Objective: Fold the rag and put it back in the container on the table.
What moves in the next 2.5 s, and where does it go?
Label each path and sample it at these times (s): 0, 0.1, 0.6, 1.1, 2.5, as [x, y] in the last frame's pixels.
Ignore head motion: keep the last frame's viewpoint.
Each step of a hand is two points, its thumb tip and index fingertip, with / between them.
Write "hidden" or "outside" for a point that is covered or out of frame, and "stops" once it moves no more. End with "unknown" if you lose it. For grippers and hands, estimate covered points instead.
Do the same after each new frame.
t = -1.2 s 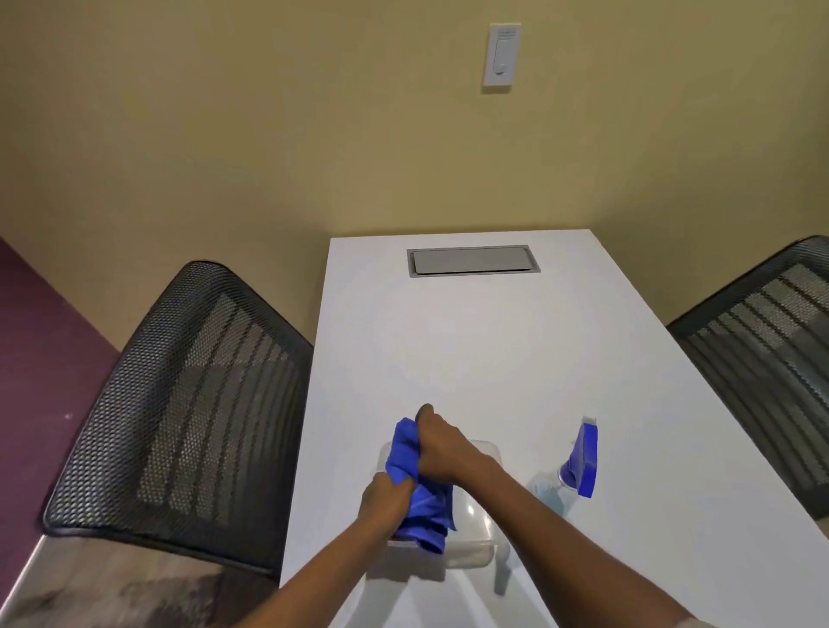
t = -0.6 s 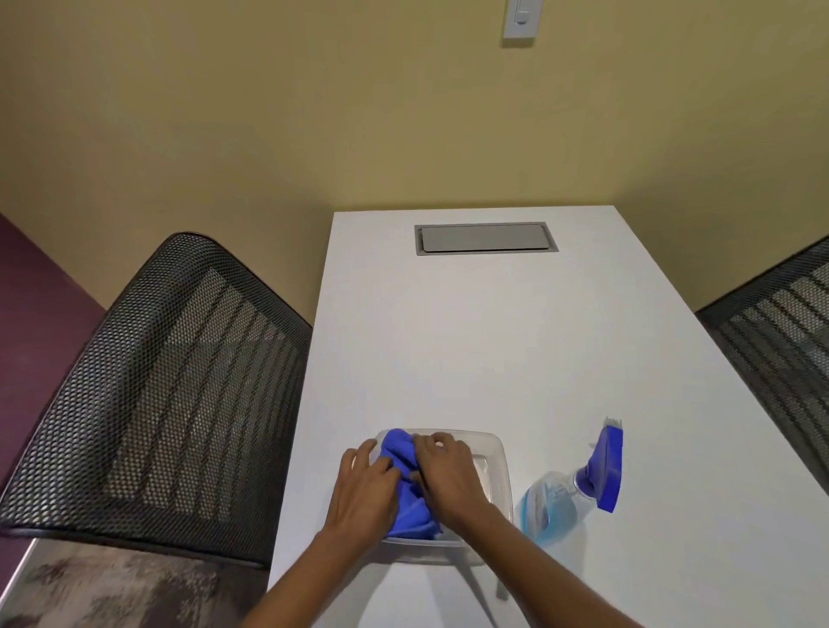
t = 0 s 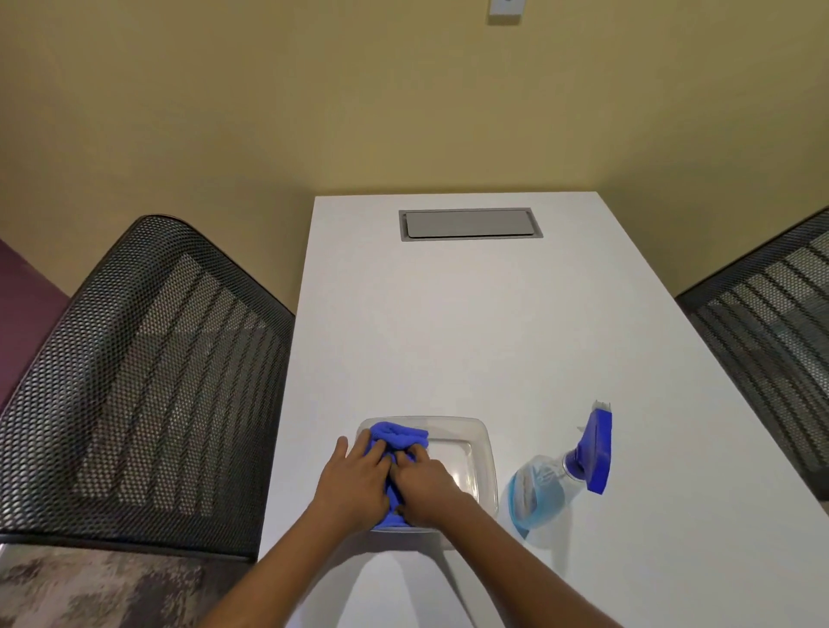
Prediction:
clear spray bottle with blue trigger: [560, 477] [560, 477] [560, 477] [566, 483] [471, 458]
left hand: [380, 494]/[374, 488] [388, 485]/[381, 472] [419, 495]/[399, 450] [431, 504]/[409, 455] [427, 479]/[401, 445]
right hand: [400, 498]/[395, 464] [401, 492]/[397, 465] [486, 522]/[539, 510] [527, 484]/[560, 481] [441, 468]/[475, 443]

